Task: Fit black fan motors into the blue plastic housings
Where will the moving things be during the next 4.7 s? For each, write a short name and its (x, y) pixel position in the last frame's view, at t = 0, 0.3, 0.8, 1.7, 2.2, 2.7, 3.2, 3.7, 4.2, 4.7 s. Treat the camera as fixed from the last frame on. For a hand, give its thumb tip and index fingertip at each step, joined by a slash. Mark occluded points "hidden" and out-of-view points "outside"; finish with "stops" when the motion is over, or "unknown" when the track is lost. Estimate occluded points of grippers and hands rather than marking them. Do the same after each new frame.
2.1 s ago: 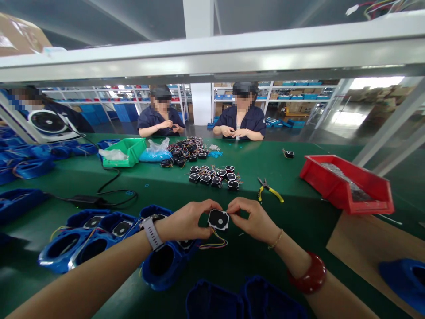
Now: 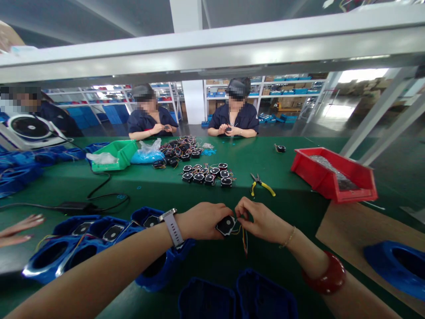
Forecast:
black fan motor with wires: (226, 225) (224, 225) (188, 188) (202, 231) outside outside hidden outside outside outside
left hand: (225, 239)/(232, 220) (223, 244)/(230, 221) (193, 202)/(197, 186) (215, 245)/(211, 222) outside/(223, 272) outside unknown
right hand: (242, 219)/(239, 217) (238, 221)/(237, 219) (213, 209)/(209, 204) (223, 238)/(224, 246) outside outside unknown

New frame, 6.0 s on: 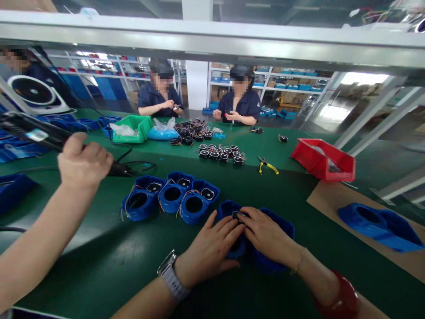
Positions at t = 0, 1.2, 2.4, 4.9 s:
black fan motor with wires: (239, 217) (169, 187) (172, 189) hidden
black fan motor with wires: hidden (254, 181) (281, 207) hidden
blue plastic housing: (232, 230) (161, 199) (164, 202) hidden
blue plastic housing: (380, 227) (380, 227) (380, 227) (286, 218)
left hand: (241, 266)/(246, 225) (165, 216)/(166, 187) (260, 204)/(259, 206) unknown
right hand: (242, 225)/(235, 214) (259, 185)/(249, 178) (277, 208)/(271, 199) (289, 237)/(284, 227)

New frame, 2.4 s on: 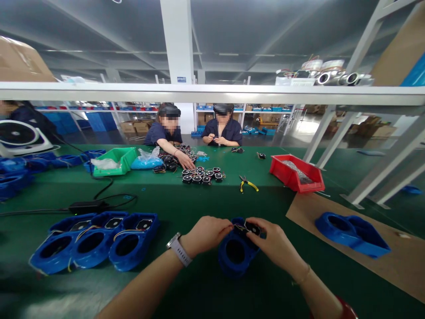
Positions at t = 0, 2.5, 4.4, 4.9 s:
blue plastic housing: (351, 233) (269, 239) hidden hidden
right hand: (249, 230)/(244, 221) (266, 260)/(261, 250) unknown

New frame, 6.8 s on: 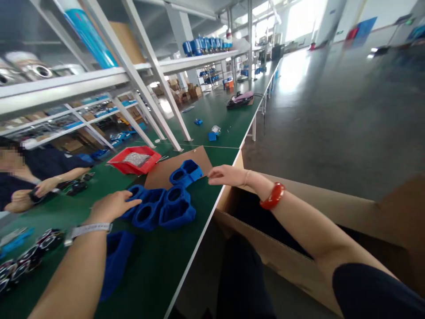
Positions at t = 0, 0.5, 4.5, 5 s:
bunch of blue plastic housings: (208, 220) (160, 209) stops
stack of blue plastic housings: hidden hidden (286, 165) (158, 153)
right hand: (210, 187)/(209, 181) (268, 240)/(271, 244) unknown

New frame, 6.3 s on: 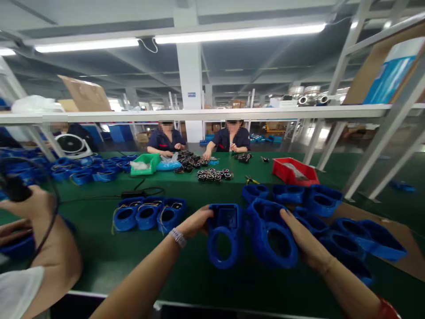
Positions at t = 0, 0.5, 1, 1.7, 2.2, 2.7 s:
blue plastic housing: (224, 233) (200, 233) (184, 227) stops
blue plastic housing: (271, 233) (227, 243) (209, 236) stops
blue plastic housing: (311, 223) (311, 223) (251, 216) (239, 243) (228, 223) (228, 223)
blue plastic housing: (256, 192) (256, 192) (256, 192) (256, 192) (256, 192) (259, 203)
left hand: (217, 214)/(221, 212) (197, 223)/(193, 210) (172, 223)/(176, 214) (156, 245)/(161, 230) (173, 283)/(189, 269) (242, 258)/(254, 264)
right hand: (279, 209)/(276, 205) (237, 223)/(245, 219) (240, 220)/(251, 211) (228, 260)/(228, 239) (241, 217)/(241, 207) (256, 205)/(255, 201)

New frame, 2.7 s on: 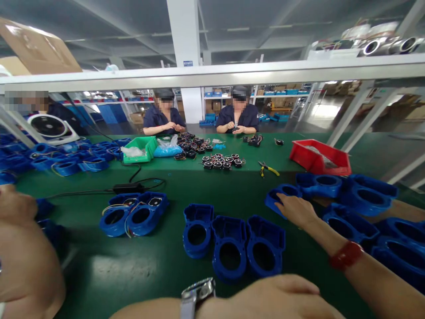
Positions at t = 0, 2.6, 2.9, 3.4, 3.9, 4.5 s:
black fan motor with wires: hidden (207, 189) (207, 205) (204, 208) (197, 223) (203, 225)
blue plastic housing: (284, 198) (282, 227) stops
right hand: (280, 202)/(277, 196) (211, 193)/(203, 185) (211, 209)/(200, 199) (208, 215)/(202, 203) (201, 227)/(191, 220) (208, 228)/(195, 221)

